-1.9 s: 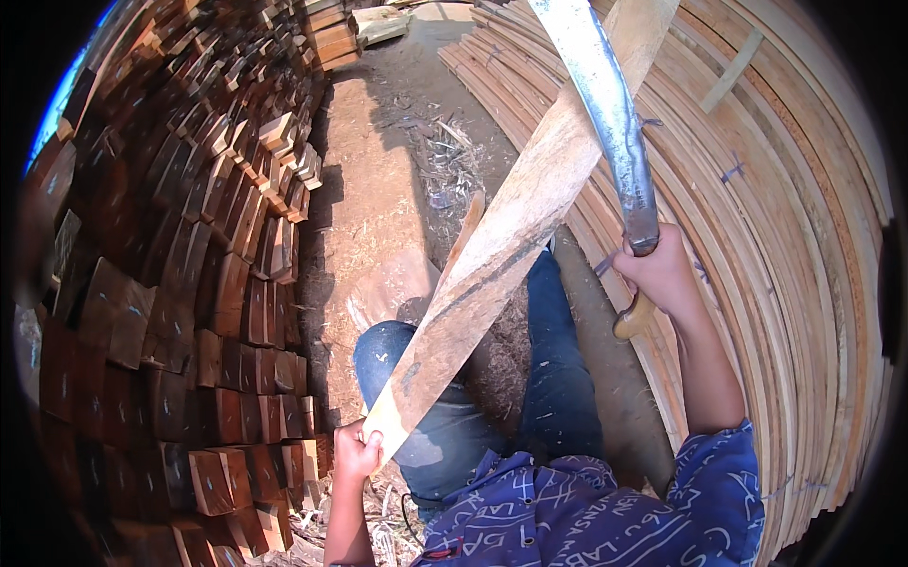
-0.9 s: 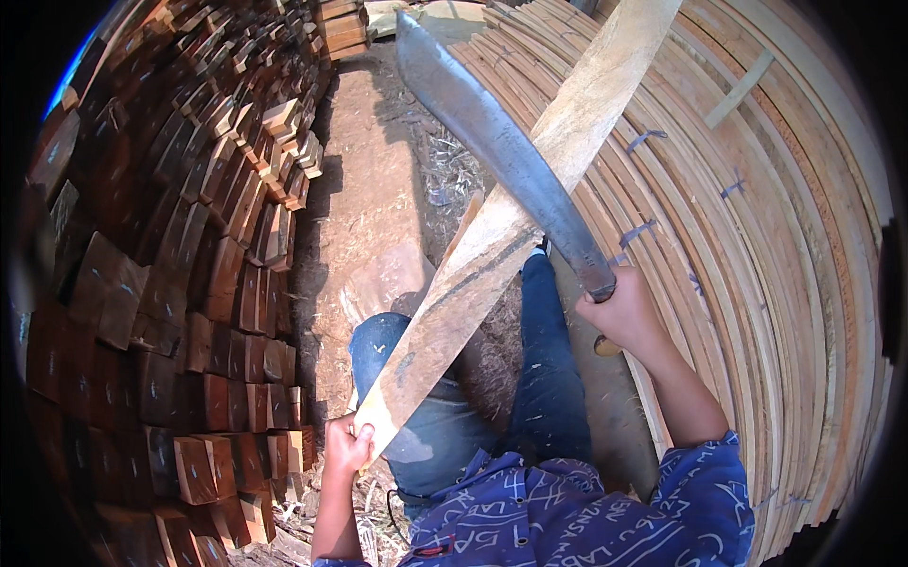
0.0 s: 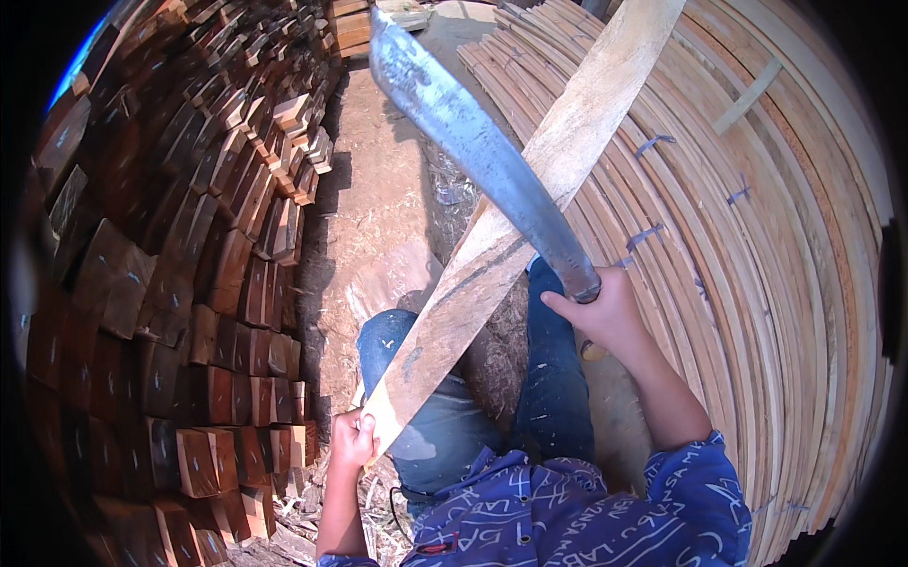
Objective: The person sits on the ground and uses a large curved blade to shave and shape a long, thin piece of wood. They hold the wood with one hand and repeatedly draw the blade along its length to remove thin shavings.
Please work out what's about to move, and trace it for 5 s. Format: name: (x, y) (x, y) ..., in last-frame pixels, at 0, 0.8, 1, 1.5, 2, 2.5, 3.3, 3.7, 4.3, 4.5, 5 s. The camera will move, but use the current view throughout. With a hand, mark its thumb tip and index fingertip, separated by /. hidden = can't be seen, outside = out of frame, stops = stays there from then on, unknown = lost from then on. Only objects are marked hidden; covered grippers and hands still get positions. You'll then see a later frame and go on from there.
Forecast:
large curved machete: (508, 181) (572, 195) (636, 198) (549, 215) (449, 294) (544, 204) (558, 215) (532, 233) (521, 231) (626, 205) (586, 206)
long thin wooden plank: (504, 234) (525, 261) (536, 249) (498, 243) (509, 220) (502, 241) (506, 252) (515, 251) (515, 254) (521, 251) (518, 260)
left hand: (372, 415)/(370, 434) (360, 418)/(345, 435) (361, 413)/(352, 433) (353, 416)/(348, 436) (358, 414)/(355, 432) (360, 411)/(356, 430) (353, 412)/(352, 426) (359, 412)/(358, 426) (361, 413)/(356, 429) stops
right hand: (549, 299)/(568, 295) (575, 309)/(582, 315) (597, 294)/(603, 305) (560, 336)/(564, 339) (520, 377)/(527, 364) (553, 322)/(559, 322) (567, 334)/(572, 334) (560, 345)/(569, 348) (564, 342)/(567, 330) (589, 315)/(592, 318) (576, 318)/(584, 327)

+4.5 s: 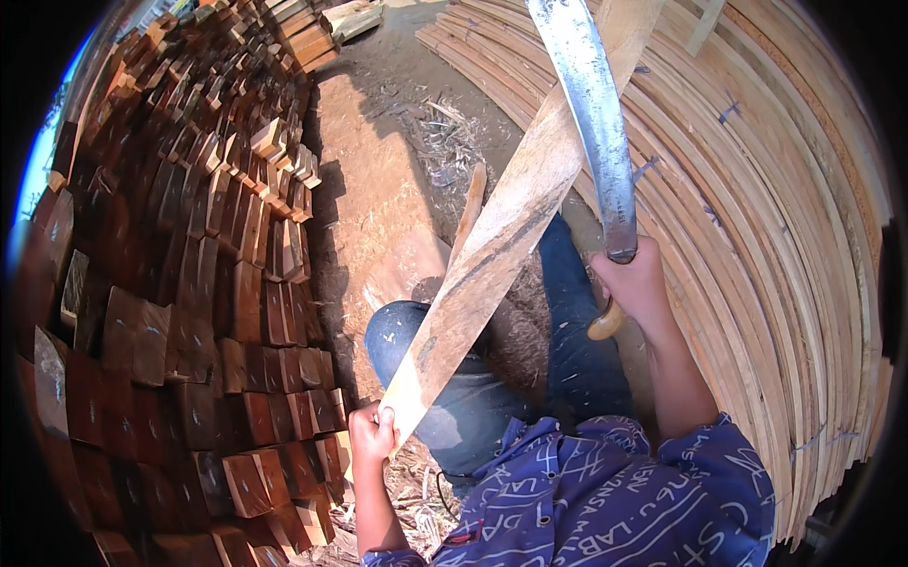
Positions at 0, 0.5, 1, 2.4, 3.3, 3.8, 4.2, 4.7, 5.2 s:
large curved machete: (604, 142) (564, 152) (531, 165) (529, 167) (545, 156) (509, 183) (478, 229) (437, 311) (487, 213)
left hand: (391, 406)/(392, 424) (394, 406)/(392, 425) (391, 406)/(392, 425) (403, 398)/(403, 418) (395, 405)/(392, 424) (399, 405)/(396, 423) (404, 400)/(404, 421) (411, 398)/(411, 419) (410, 397)/(412, 420)
right hand: (592, 263)/(597, 266) (580, 269)/(590, 277) (583, 275)/(590, 274) (579, 280)/(586, 279) (584, 281)/(589, 276) (570, 294)/(575, 290) (550, 323)/(555, 314) (537, 344)/(544, 335) (549, 307)/(554, 304)

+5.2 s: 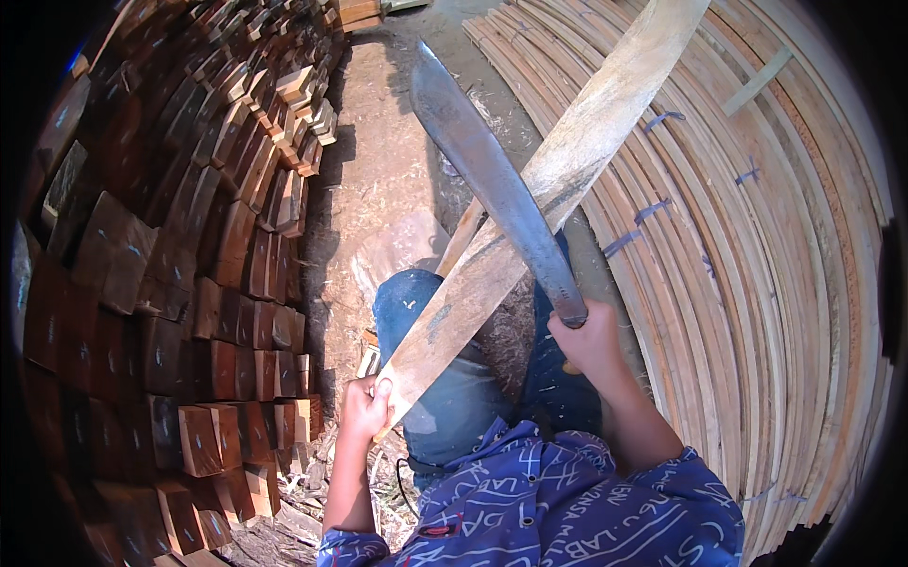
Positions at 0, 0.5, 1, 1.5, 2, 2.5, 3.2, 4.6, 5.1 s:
large curved machete: (514, 208) (516, 203) (505, 202) (524, 192) (544, 196) (541, 192) (490, 219) (544, 177) (528, 185)
long thin wooden plank: (536, 201) (533, 197) (533, 195) (546, 195) (552, 197) (535, 191) (528, 201) (507, 211) (504, 206)
left hand: (392, 377)/(386, 401) (393, 374)/(390, 400) (397, 373)/(395, 403) (406, 369)/(403, 389) (409, 371)/(405, 391) (408, 370)/(407, 393) (404, 375)/(402, 396) stops
right hand: (553, 313)/(558, 310) (557, 311)/(563, 310) (554, 308)/(558, 300) (559, 310)/(562, 310) (573, 307)/(576, 311) (559, 309)/(564, 312) (548, 317)/(555, 321) (555, 296)/(566, 305) (549, 293)/(557, 297)

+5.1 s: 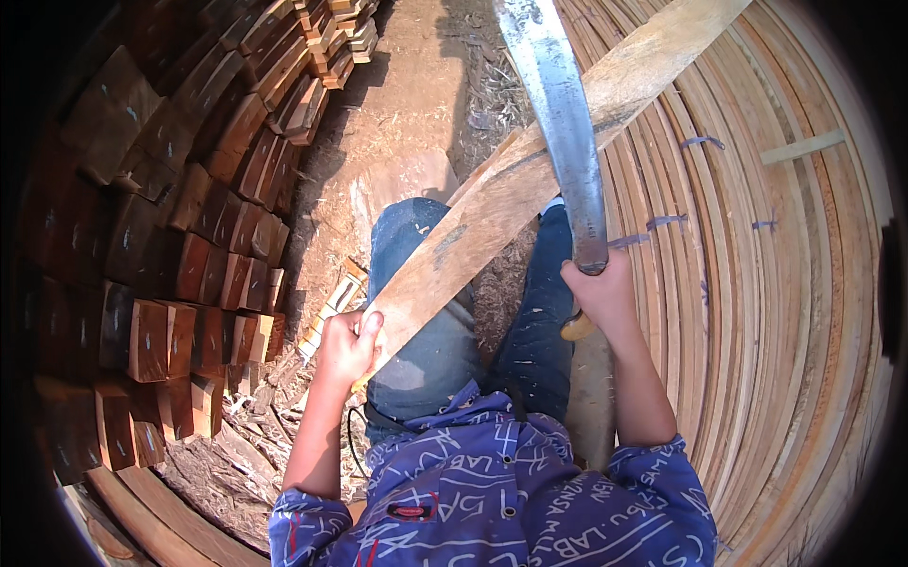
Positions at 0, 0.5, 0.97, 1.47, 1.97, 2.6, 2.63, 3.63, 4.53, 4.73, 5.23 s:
large curved machete: (573, 149) (541, 157) (575, 146) (609, 154) (566, 159) (542, 177) (548, 183) (619, 171) (666, 133) (546, 178) (461, 220)
long thin wooden plank: (539, 163) (533, 163) (538, 167) (549, 172) (525, 172) (530, 182) (536, 191) (557, 185) (560, 175) stops
left hand: (381, 312)/(371, 338) (385, 310)/(378, 340) (385, 312)/(377, 338) (386, 310)/(375, 337) (383, 312)/(378, 337) (395, 316)/(388, 349) (397, 315)/(388, 348) (405, 303)/(395, 345) stops
right hand: (563, 263)/(569, 270) (551, 277)/(556, 273) (563, 265)/(569, 275) (565, 276)/(574, 284) (551, 279)/(558, 287) (546, 291)/(552, 294) (550, 292)/(556, 294) (591, 285)/(598, 295) (607, 265)/(612, 275) (584, 289)/(588, 289) (555, 309)/(560, 304)

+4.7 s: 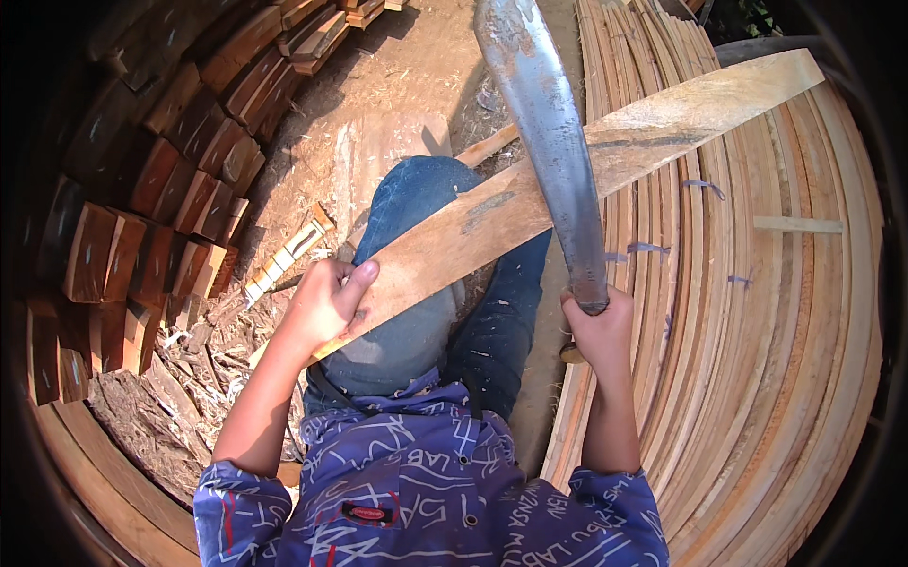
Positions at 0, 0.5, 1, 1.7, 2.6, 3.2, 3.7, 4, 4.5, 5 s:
large curved machete: (563, 170) (462, 187) (470, 182) (685, 170) (618, 159) (594, 153) (524, 201) (617, 210) (678, 210) (639, 203)
long thin wooden plank: (575, 170) (575, 167) (569, 171) (575, 171) (559, 167) (562, 163) (557, 155) (551, 165) (577, 227) (535, 223)
left hand: (375, 261)/(352, 306) (374, 262)/(352, 308) (379, 261)/(353, 309) (376, 257)/(353, 306) (371, 257)/(347, 306) (371, 254)/(345, 303) (351, 263)/(330, 296) (353, 274)/(324, 288) (372, 329)/(344, 250) (304, 399)/(270, 346)
right hand: (571, 292)/(575, 294) (538, 306)/(543, 303) (514, 310)/(524, 309) (570, 280)/(572, 291) (552, 283)/(556, 288) (538, 287)/(543, 291) (487, 321)/(493, 332) (522, 287)/(522, 299) (555, 246)/(568, 260) (552, 242)/(557, 255)

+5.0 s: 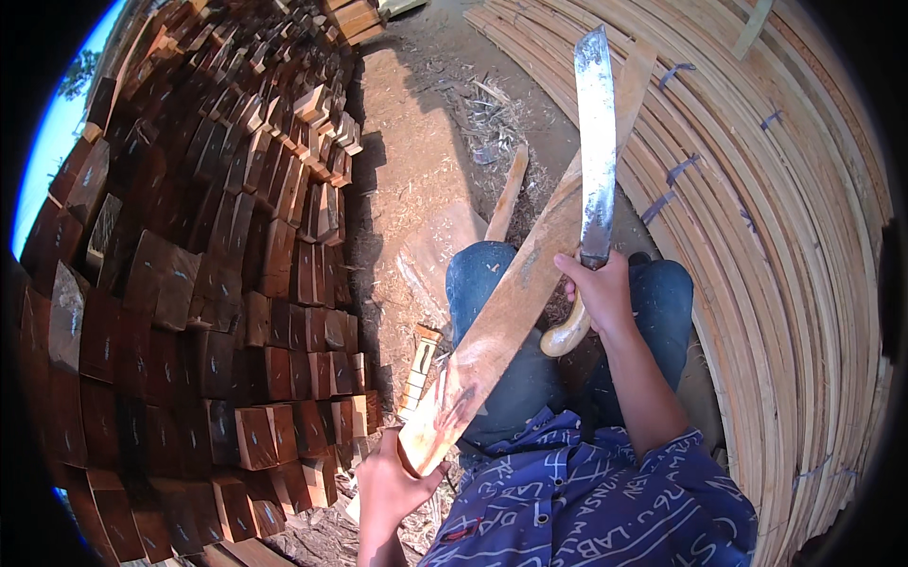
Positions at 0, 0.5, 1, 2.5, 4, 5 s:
large curved machete: (599, 170) (534, 162) (510, 305) (534, 330) (566, 137) (560, 172)
long thin wooden plank: (546, 248) (584, 191) (549, 176) (556, 144) (588, 135) (600, 141)
left hand: (446, 465)/(408, 440) (501, 382)/(485, 350) (505, 377)/(483, 337) (479, 377)/(446, 348) (478, 381)/(439, 356) (474, 381)/(434, 359)
right hand: (559, 256)/(572, 261) (611, 265)/(623, 255) (597, 269)/(605, 266) (626, 328)/(636, 321) (592, 261)/(612, 264) (606, 277)/(619, 275)

